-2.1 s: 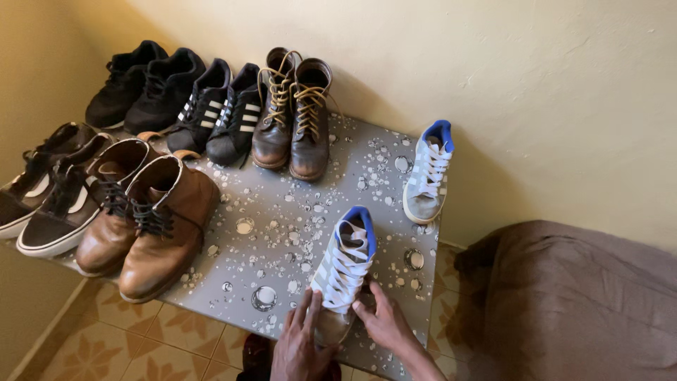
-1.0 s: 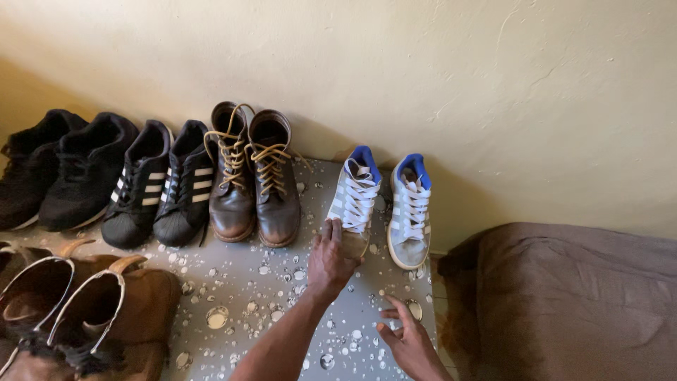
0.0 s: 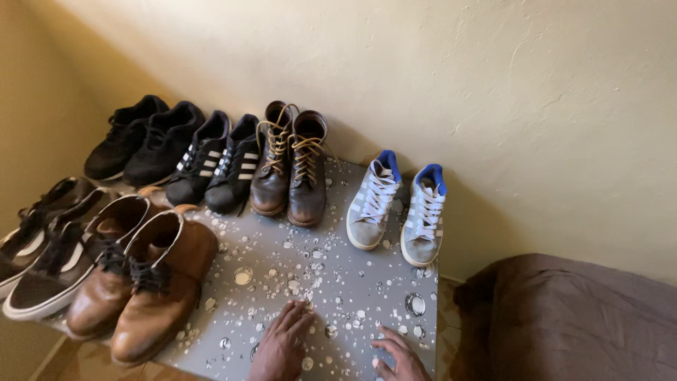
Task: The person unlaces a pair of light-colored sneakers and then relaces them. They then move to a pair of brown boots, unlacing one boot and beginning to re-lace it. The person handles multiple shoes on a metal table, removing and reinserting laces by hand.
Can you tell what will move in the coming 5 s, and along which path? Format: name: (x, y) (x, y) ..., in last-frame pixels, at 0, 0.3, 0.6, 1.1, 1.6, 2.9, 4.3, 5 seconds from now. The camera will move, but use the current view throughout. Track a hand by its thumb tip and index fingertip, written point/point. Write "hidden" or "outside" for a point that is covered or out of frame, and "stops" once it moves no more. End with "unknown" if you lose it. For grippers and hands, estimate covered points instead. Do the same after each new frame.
light sneaker with blue collar: (373, 201) (373, 201) (373, 201) (366, 201) (386, 209) stops
dark brown boot with yellow laces: (307, 171) (307, 171) (307, 171) (307, 171) (307, 171) (298, 175) (396, 349) (396, 334)
dark brown boot with yellow laces: (273, 161) (273, 161) (273, 161) (273, 161) (273, 161) (273, 161) (273, 161) (272, 186)
left hand: (294, 343)/(310, 312) outside/(304, 343) (286, 380)/(294, 358) (251, 338)/(258, 325) (245, 318)/(254, 308) (293, 220)/(294, 226) (286, 275)/(288, 274) (263, 223)/(259, 236)
right hand: (374, 361)/(375, 346) (375, 369)/(374, 349) (365, 326)/(371, 303) (359, 240)/(353, 245) (378, 244)/(376, 245) (366, 360)/(362, 356) outside outside/(419, 358)

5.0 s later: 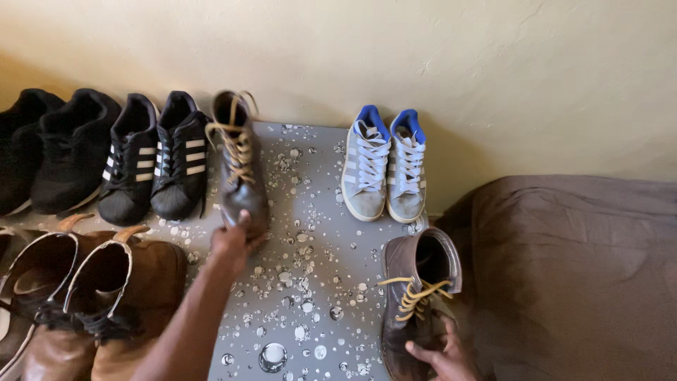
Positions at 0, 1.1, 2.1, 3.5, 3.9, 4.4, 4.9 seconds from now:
light sneaker with blue collar: (366, 164) (366, 164) (368, 165) (236, 167) stops
light sneaker with blue collar: (406, 167) (406, 167) (413, 175) (285, 163) stops
dark brown boot with yellow laces: (417, 302) (439, 284) (425, 262) (425, 262) (425, 262) hidden hidden
dark brown boot with yellow laces: (240, 167) (379, 291) (379, 291) (379, 291) (379, 291) hidden hidden
pair of plain black sneakers: (48, 151) (48, 151) (48, 151) (48, 151) (48, 151) (48, 151) (24, 150)
left hand: (242, 213)/(240, 227) (320, 327)/(307, 331) (398, 163)/(404, 137) (194, 125)/(200, 111) (89, 147)/(97, 134) (22, 136)/(10, 121) (10, 128)/(3, 123)
right hand: (409, 342)/(433, 310) (436, 340)/(439, 315) (520, 310)/(506, 302) (483, 236)/(475, 217) (389, 240)/(383, 213) (265, 221)/(282, 190) (235, 179)/(281, 148)

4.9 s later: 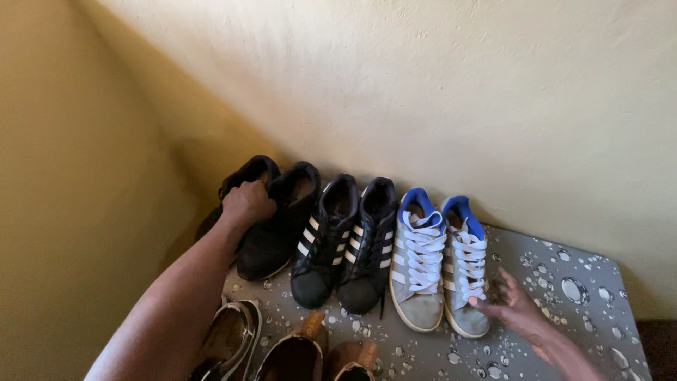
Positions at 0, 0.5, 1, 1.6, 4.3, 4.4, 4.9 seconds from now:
light sneaker with blue collar: (418, 261) (418, 261) (377, 264) (350, 230) (372, 251) stops
light sneaker with blue collar: (465, 268) (464, 276) (418, 262) hidden (420, 263) stops
pair of plain black sneakers: (262, 217) (261, 181) (333, 206) (453, 256) (499, 289) stops
pair of black sneakers with three white stripes: (345, 244) (345, 244) (320, 234) (287, 220) (300, 221) stops
pair of tan leather boots with black laces: (315, 360) (315, 360) (315, 360) (315, 360) outside outside outside
left hand: (269, 203)/(259, 194) (264, 154)/(252, 151) (340, 181)/(322, 179) (469, 231)/(452, 226) outside outside outside
right hand: (469, 303)/(503, 268) (451, 296)/(480, 262) (404, 279)/(429, 239) (437, 316)/(439, 300) outside outside outside

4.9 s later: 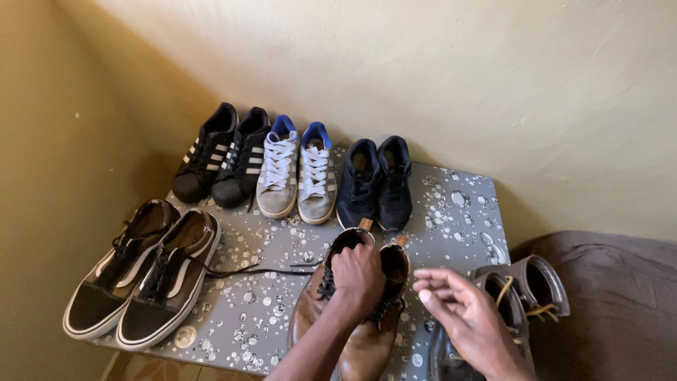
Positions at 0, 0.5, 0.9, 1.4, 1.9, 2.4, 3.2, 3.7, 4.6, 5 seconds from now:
dark brown boot with yellow laces: (532, 302) (532, 302) (532, 302) (532, 302) (567, 315) (574, 306) (559, 312) (535, 317) (504, 347) (515, 345)
dark brown boot with yellow laces: (465, 341) (465, 341) (465, 341) (465, 341) (481, 306) (460, 191) stops
pair of tan leather boots with black laces: (349, 309) (276, 309) (243, 295) stops
left hand: (370, 265)/(369, 266) (297, 261)/(296, 255) (257, 250)/(247, 248) (444, 373)/(414, 311) (481, 366)/(438, 311) (457, 235)/(428, 207) (451, 261)/(449, 252) (468, 303)/(447, 274) (465, 287)/(468, 285) (432, 274)/(441, 277)
right hand: (421, 296)/(416, 275) (423, 301)/(416, 286) (513, 308)/(505, 292) (493, 363)/(531, 335) (485, 367)/(524, 320) (490, 379)/(522, 319) outside/(506, 321) (438, 372)/(470, 315) (478, 284)/(485, 292) (489, 287)/(490, 302)

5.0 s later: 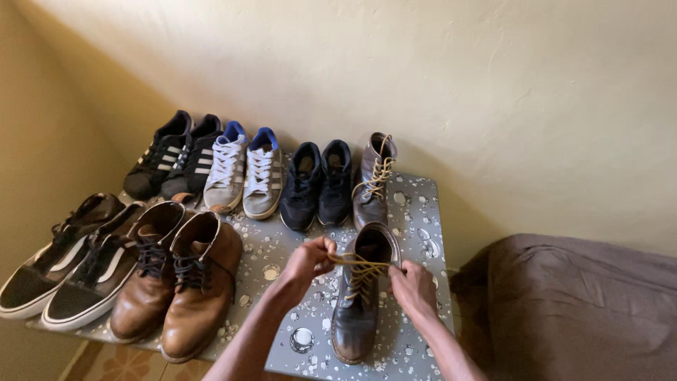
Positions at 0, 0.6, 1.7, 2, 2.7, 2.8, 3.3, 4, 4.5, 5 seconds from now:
dark brown boot with yellow laces: (362, 294) (355, 293) (364, 288) (362, 290) (362, 285) (361, 286) (360, 285) (360, 286) (360, 285) (352, 284)
left hand: (330, 251)/(338, 253) (299, 261)/(299, 269) (364, 253)/(351, 254) (370, 242)/(359, 251) (349, 246)/(344, 242) (355, 247)/(347, 241) (345, 252)/(340, 235) (362, 241)/(364, 247) (292, 204)/(305, 206) (343, 254)/(328, 250)
right hand: (394, 267)/(395, 281) (376, 257)/(381, 275) (378, 260)/(383, 243) (393, 263)/(378, 252) (440, 277)/(435, 269) (417, 269)/(412, 264) (392, 260)/(396, 261) (397, 265)/(399, 269) (401, 265)/(406, 269) (360, 260)/(361, 250)

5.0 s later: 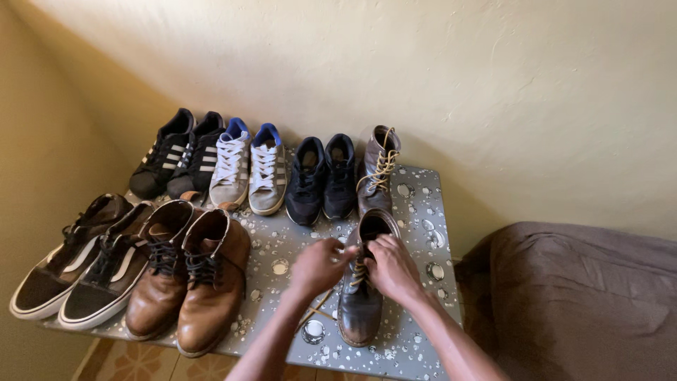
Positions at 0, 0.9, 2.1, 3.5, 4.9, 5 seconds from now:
left hand: (355, 252)/(339, 247) (344, 247)/(338, 251) (354, 247)/(354, 248) (355, 246)/(349, 238) (266, 203)/(289, 215) (269, 210)/(292, 214)
right hand: (371, 257)/(371, 246) (399, 257)/(392, 263) (474, 265)/(465, 274) (395, 252)/(379, 240) (403, 266)/(415, 249) (400, 266)/(412, 249)

